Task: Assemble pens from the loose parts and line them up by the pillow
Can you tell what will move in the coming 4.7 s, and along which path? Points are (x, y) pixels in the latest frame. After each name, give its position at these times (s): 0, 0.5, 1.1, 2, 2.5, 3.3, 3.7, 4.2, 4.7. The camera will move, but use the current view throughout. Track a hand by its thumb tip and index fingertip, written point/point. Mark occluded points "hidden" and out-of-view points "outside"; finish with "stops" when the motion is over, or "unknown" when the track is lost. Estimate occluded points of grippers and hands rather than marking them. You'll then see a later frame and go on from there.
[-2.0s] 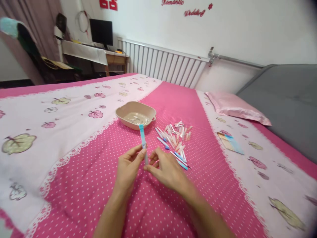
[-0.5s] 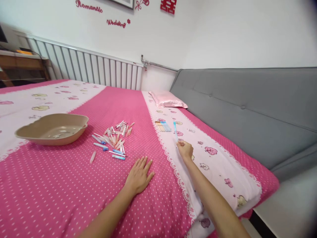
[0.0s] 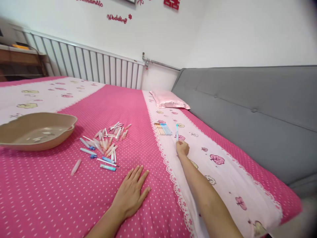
turquoise-topped pen: (177, 132) (174, 127) (170, 129) (170, 130) stops
left hand: (148, 189)/(149, 171) (147, 190)/(149, 170) (147, 190)/(149, 170) (147, 190)/(149, 170) (147, 190)/(149, 171) (147, 190)/(149, 171) (147, 189)/(149, 170) (155, 225)/(157, 195) outside
right hand: (178, 141)/(179, 141) (176, 134)/(177, 134) stops

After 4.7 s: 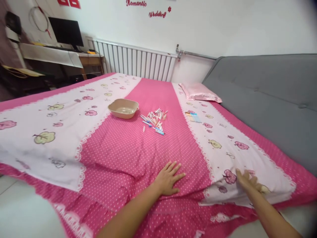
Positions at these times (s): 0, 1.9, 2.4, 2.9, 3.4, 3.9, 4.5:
left hand: (182, 194)/(186, 174) (149, 117)/(147, 118) (149, 114)/(147, 115) (157, 123)/(158, 119) (156, 125)/(157, 120) (156, 122)/(156, 121) (154, 119)/(154, 119)
right hand: (239, 168)/(247, 171) (163, 121)/(162, 119) (159, 122)/(158, 121) (158, 118)/(158, 118) (157, 127)/(158, 125) (161, 124)/(162, 121) (163, 117)/(161, 116)

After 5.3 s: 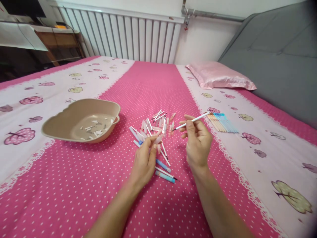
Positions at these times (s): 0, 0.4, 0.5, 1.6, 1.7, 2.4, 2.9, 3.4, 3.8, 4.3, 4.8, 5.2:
translucent pink pen barrel: (159, 139) (162, 143) (163, 143) (166, 142) (165, 140) (129, 139) hidden hidden hidden hidden (127, 146) (127, 146)
white pen refill: (192, 121) (193, 121) (191, 122) (179, 123) (188, 121) (165, 147) (164, 147) (165, 148) (165, 147) (168, 143) (180, 125) (184, 123)
pale blue lower pen barrel: hidden hidden hidden hidden hidden (141, 149) (141, 149) (146, 153) (140, 150) (134, 147) (156, 144) (162, 152)
left hand: (156, 144)/(160, 140) (161, 147)/(163, 143) (162, 147)/(164, 145) (163, 147)/(164, 142) (161, 146)/(161, 140) (130, 142)/(128, 141) (135, 145)/(138, 142) (142, 149)/(146, 151) (147, 149)/(141, 149) (137, 150)/(134, 145) (154, 154)/(158, 144) (159, 160)/(166, 151)
right hand: (190, 121)/(186, 116) (191, 123)/(218, 101) (189, 124)/(213, 101) (180, 124)/(192, 104) (187, 122)/(205, 102) (166, 147)/(166, 137) (165, 147)/(164, 137) (166, 150)/(165, 141) (167, 150)/(165, 142) (168, 144)/(167, 130) (179, 129)/(189, 108) (182, 130)/(203, 102)

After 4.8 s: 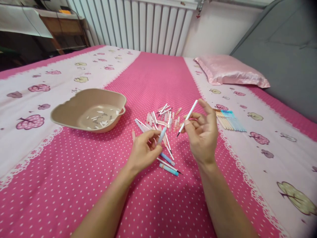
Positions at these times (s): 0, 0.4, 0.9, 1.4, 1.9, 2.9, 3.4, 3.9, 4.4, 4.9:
white pen refill: (188, 118) (194, 116) (186, 118) (181, 118) (165, 129) (139, 120) (137, 120) (142, 121) (156, 127) (170, 137)
pale blue lower pen barrel: (162, 136) (169, 144) (168, 143) (168, 140) (163, 136) (140, 125) (138, 125) (142, 126) (155, 133) (168, 142)
blue upper pen barrel: (167, 159) (167, 159) (167, 159) (167, 159) (167, 159) (167, 159) (167, 159) (165, 156) (171, 132) (191, 116)
left hand: (159, 146)/(163, 137) (163, 152)/(171, 144) (163, 152)/(171, 144) (163, 150)/(170, 143) (163, 146)/(167, 137) (145, 132)/(145, 124) (142, 132)/(143, 126) (145, 134)/(147, 128) (156, 140)/(159, 136) (164, 149)/(169, 147)
right hand: (187, 122)/(199, 100) (191, 123)/(217, 94) (185, 124)/(202, 97) (179, 127)/(190, 101) (172, 130)/(166, 117) (169, 148)/(170, 148) (170, 147)/(172, 149) (169, 159)/(168, 159) (170, 134)/(170, 131) (191, 116)/(191, 114)

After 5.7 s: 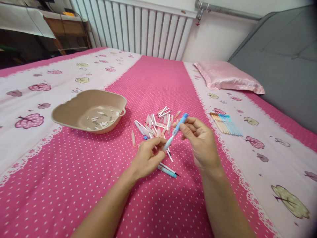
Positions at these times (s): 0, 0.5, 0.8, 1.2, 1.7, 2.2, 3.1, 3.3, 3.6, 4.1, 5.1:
blue upper pen barrel: (180, 124) (177, 126) (175, 127) (174, 126) (174, 127) (175, 129) (173, 129) (174, 130) (174, 130) (172, 130) (171, 129)
left hand: (164, 151)/(169, 150) (164, 150)/(169, 149) (164, 150)/(169, 149) (165, 149)/(169, 148) (165, 151)/(170, 147) (171, 152)/(170, 147) (166, 153)/(169, 151) (167, 154)/(169, 152) (168, 154)/(170, 152) stops
right hand: (179, 124)/(179, 121) (176, 126)/(175, 123) (174, 127)/(173, 124) (171, 131)/(172, 124) (169, 135)/(173, 124) (167, 135)/(172, 125) (168, 139)/(168, 123) (166, 142)/(167, 125) (165, 147)/(166, 124) (170, 138)/(166, 121) (172, 138)/(165, 121)

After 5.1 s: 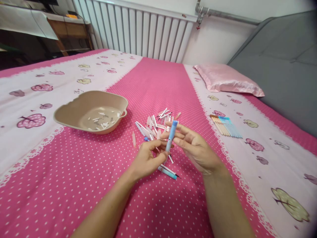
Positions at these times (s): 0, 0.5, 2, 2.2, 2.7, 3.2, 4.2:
pale blue lower pen barrel: (168, 147) (170, 149) (139, 129) (139, 129) (147, 133) (158, 142) (160, 144)
blue upper pen barrel: (172, 131) (172, 131) (134, 113) (134, 113) (147, 119) (169, 135) (170, 133)
small blue pen cap: hidden hidden (145, 152) (145, 154) (170, 131) (186, 123) (178, 126)
left hand: (169, 153)/(171, 153) (172, 155)/(171, 155) (145, 130)/(141, 128) (144, 131)/(141, 129) (151, 135)/(149, 132) (160, 144)/(161, 142) (161, 145)/(162, 143)
right hand: (173, 139)/(166, 123) (170, 142)/(169, 126) (151, 150)/(144, 144) (147, 156)/(140, 153) (168, 131)/(166, 127) (189, 125)/(188, 118) (179, 128)/(180, 122)

